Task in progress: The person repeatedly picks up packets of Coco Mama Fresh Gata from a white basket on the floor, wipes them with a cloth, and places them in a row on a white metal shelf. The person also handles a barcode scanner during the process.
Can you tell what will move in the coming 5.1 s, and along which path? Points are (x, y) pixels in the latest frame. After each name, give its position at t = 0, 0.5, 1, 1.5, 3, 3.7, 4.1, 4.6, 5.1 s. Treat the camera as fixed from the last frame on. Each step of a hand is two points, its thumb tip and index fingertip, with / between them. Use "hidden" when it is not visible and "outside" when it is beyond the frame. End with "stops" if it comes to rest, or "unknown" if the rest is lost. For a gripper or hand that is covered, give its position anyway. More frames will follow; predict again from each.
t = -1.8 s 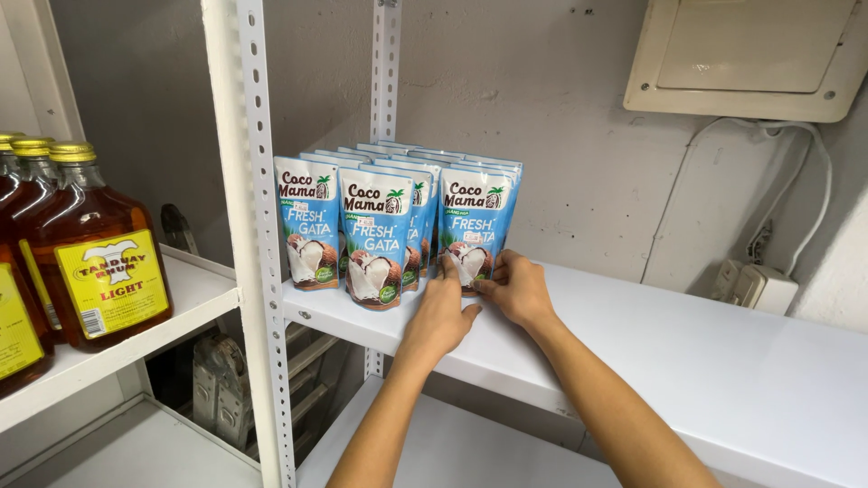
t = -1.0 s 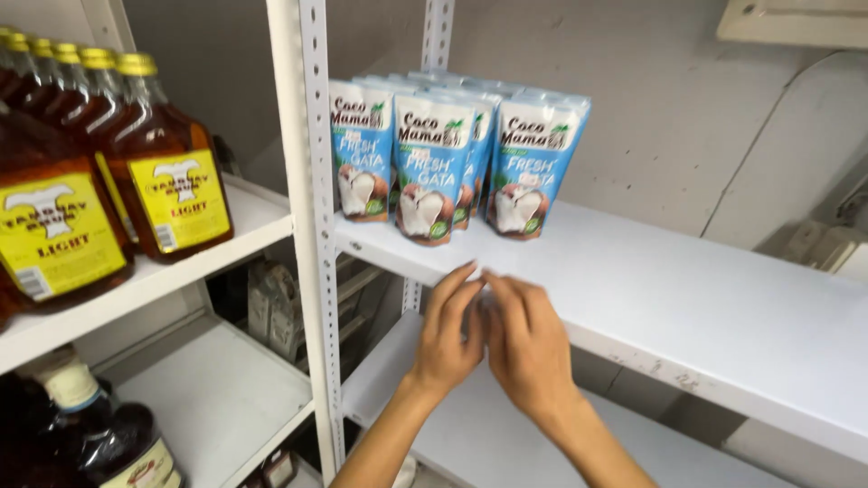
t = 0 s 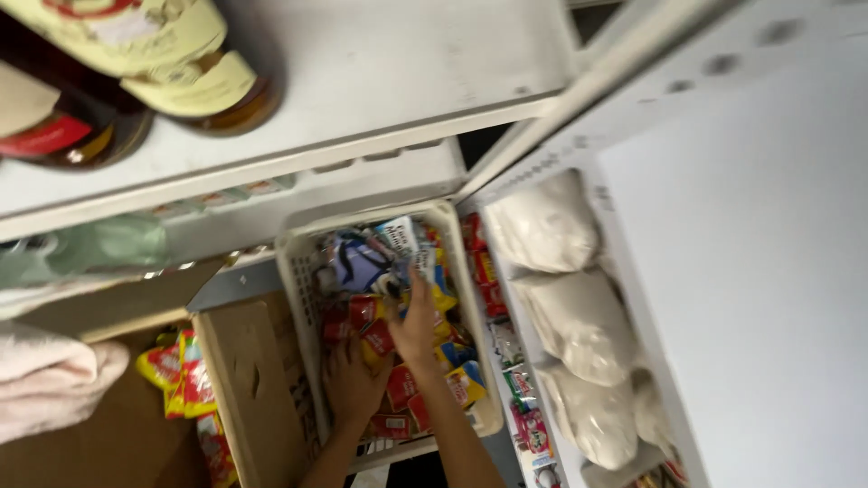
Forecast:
blue Coco Mama pouch: (392, 240) (392, 240) (392, 240) (379, 253) outside outside outside outside outside
purple and black patterned cloth: (357, 262) (381, 267) (447, 338) (431, 332) (485, 444) outside (434, 468) outside outside
left hand: (389, 354)/(351, 330) (393, 335)/(356, 330) (378, 319)/(346, 296) (377, 265)/(354, 220) outside/(428, 468) outside outside outside outside/(386, 478)
right hand: (388, 295)/(408, 263) (382, 291)/(390, 279) (452, 366)/(464, 340) (428, 354)/(435, 327) outside/(480, 469) outside outside outside unknown

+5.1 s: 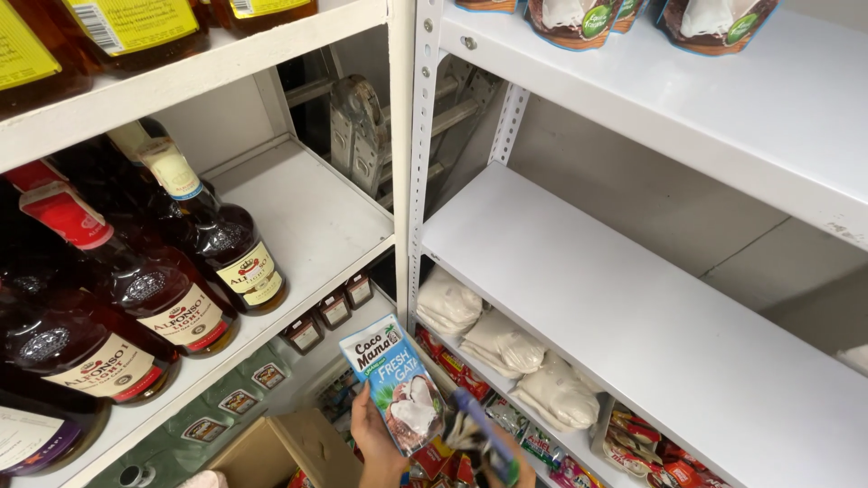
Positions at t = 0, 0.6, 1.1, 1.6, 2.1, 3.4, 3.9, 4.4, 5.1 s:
blue Coco Mama pouch: (396, 384) (440, 401) (422, 438) (422, 435) (395, 419) (478, 413) (501, 410) (536, 370) outside
purple and black patterned cloth: (450, 439) (494, 428) (473, 415) (408, 417) outside hidden hidden hidden hidden
left hand: (367, 386)/(392, 369) (433, 397)/(374, 367) (399, 410)/(425, 395) (390, 423)/(414, 413) (364, 406)/(402, 396) (456, 405)/(444, 382) (462, 391)/(493, 400) (490, 345)/(524, 351) (649, 31)/outside

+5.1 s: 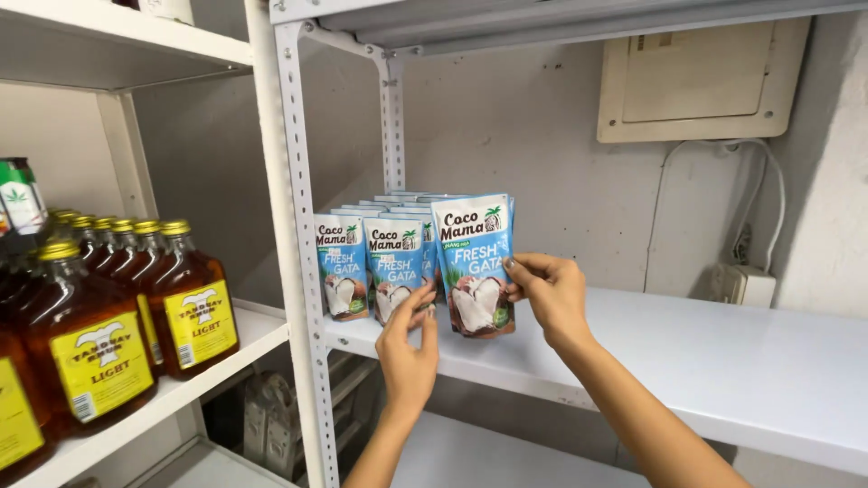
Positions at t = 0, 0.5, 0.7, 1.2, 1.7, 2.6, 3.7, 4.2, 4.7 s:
left hand: (426, 309)/(423, 282) (471, 298)/(436, 254) (472, 306)/(433, 261) (462, 309)/(442, 270) (465, 312)/(454, 267) (463, 313)/(450, 263) (467, 310)/(445, 270) (467, 308)/(440, 275) (464, 330)/(439, 299)
right hand: (507, 261)/(502, 261) (494, 264)/(491, 262) (490, 271)/(485, 271) (469, 303)/(474, 295) (475, 297)/(481, 294) (474, 313)/(486, 303) (474, 311)/(496, 286) (477, 303)/(490, 294) (487, 294)/(503, 273)

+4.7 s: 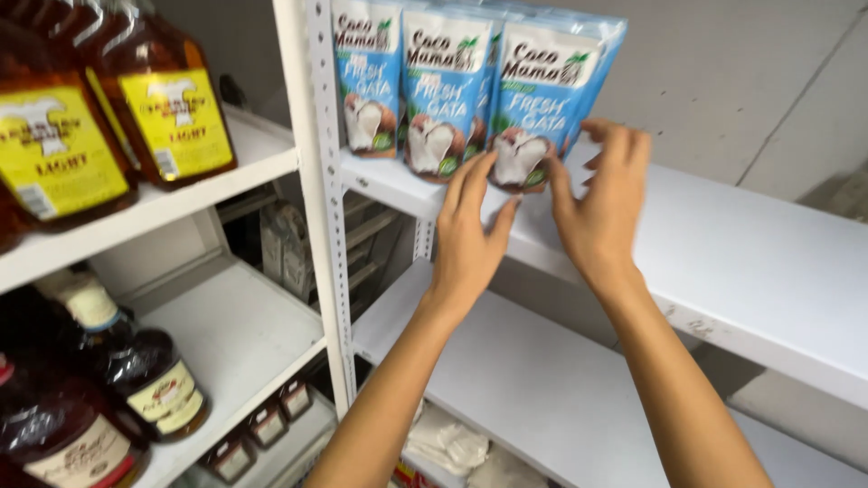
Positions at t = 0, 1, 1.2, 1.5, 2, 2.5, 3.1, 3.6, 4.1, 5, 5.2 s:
left hand: (507, 208)/(484, 161) outside outside outside outside outside outside outside outside outside outside
right hand: (550, 166)/(582, 139) outside outside outside outside outside outside outside outside outside outside

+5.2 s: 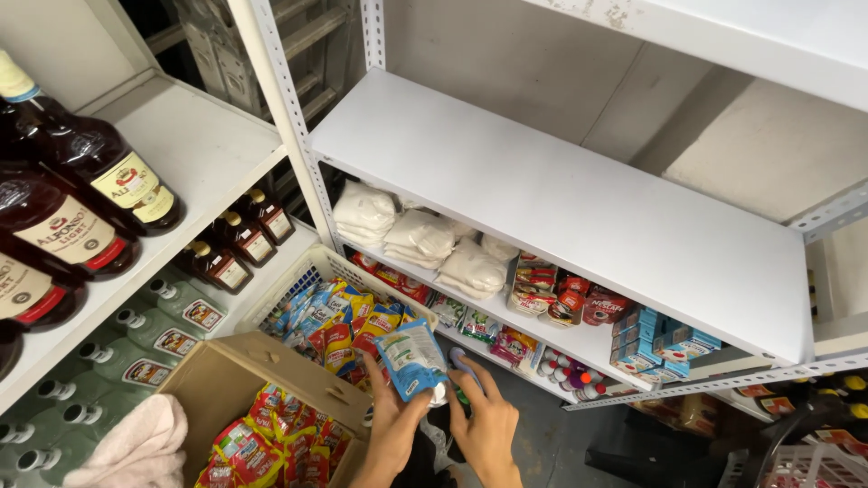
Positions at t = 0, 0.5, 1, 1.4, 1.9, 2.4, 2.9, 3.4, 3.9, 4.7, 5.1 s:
blue Coco Mama pouch: (412, 362) (424, 359) (433, 346) (454, 351) (401, 349) (417, 383) (406, 339) (398, 328) (416, 350) (410, 363) (404, 391)
purple and black patterned cloth: (460, 386) (463, 381) (471, 416) (496, 425) (479, 397) (437, 322) (376, 390) (414, 416) (441, 426) (422, 427) (457, 353)
left hand: (427, 390)/(381, 353) (421, 404)/(417, 358) (422, 402)/(407, 360) (441, 417)/(412, 356) (407, 369)/(424, 331) (373, 350)/(436, 348) (360, 341)/(406, 327) (380, 317)/(413, 299) (388, 341)/(423, 326) (386, 343)/(415, 327) (378, 352)/(420, 351)
right hand: (450, 388)/(452, 375) (453, 405)/(455, 384) (460, 400)/(468, 386) (491, 405)/(502, 391) (467, 403)/(513, 366) (442, 342)/(436, 325) (393, 421)/(367, 399) (423, 449)/(405, 428) (464, 396)/(454, 379) (423, 446)/(432, 413) (459, 374)/(454, 345)

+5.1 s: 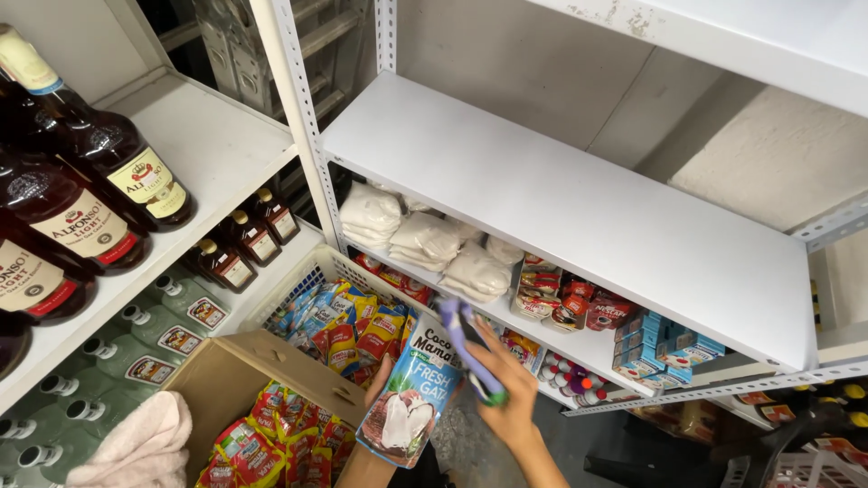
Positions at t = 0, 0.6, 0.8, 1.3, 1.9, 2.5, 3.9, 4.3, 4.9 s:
blue Coco Mama pouch: (414, 390) (410, 360) (403, 358) (330, 346) (340, 358) (410, 294) outside outside outside
purple and black patterned cloth: (471, 352) (386, 394) (384, 400) (399, 349) (372, 324) hidden hidden hidden hidden
left hand: (389, 350)/(430, 351) (371, 344)/(418, 328) (363, 341)/(410, 324) (289, 340)/(326, 302) (301, 326)/(318, 311) (392, 309)/(350, 262) (449, 0)/outside outside outside
right hand: (470, 373)/(466, 345) (392, 428)/(376, 400) (396, 436)/(379, 409) (410, 369)/(398, 345) (361, 394)/(356, 349) (446, 343)/(435, 320) outside outside outside

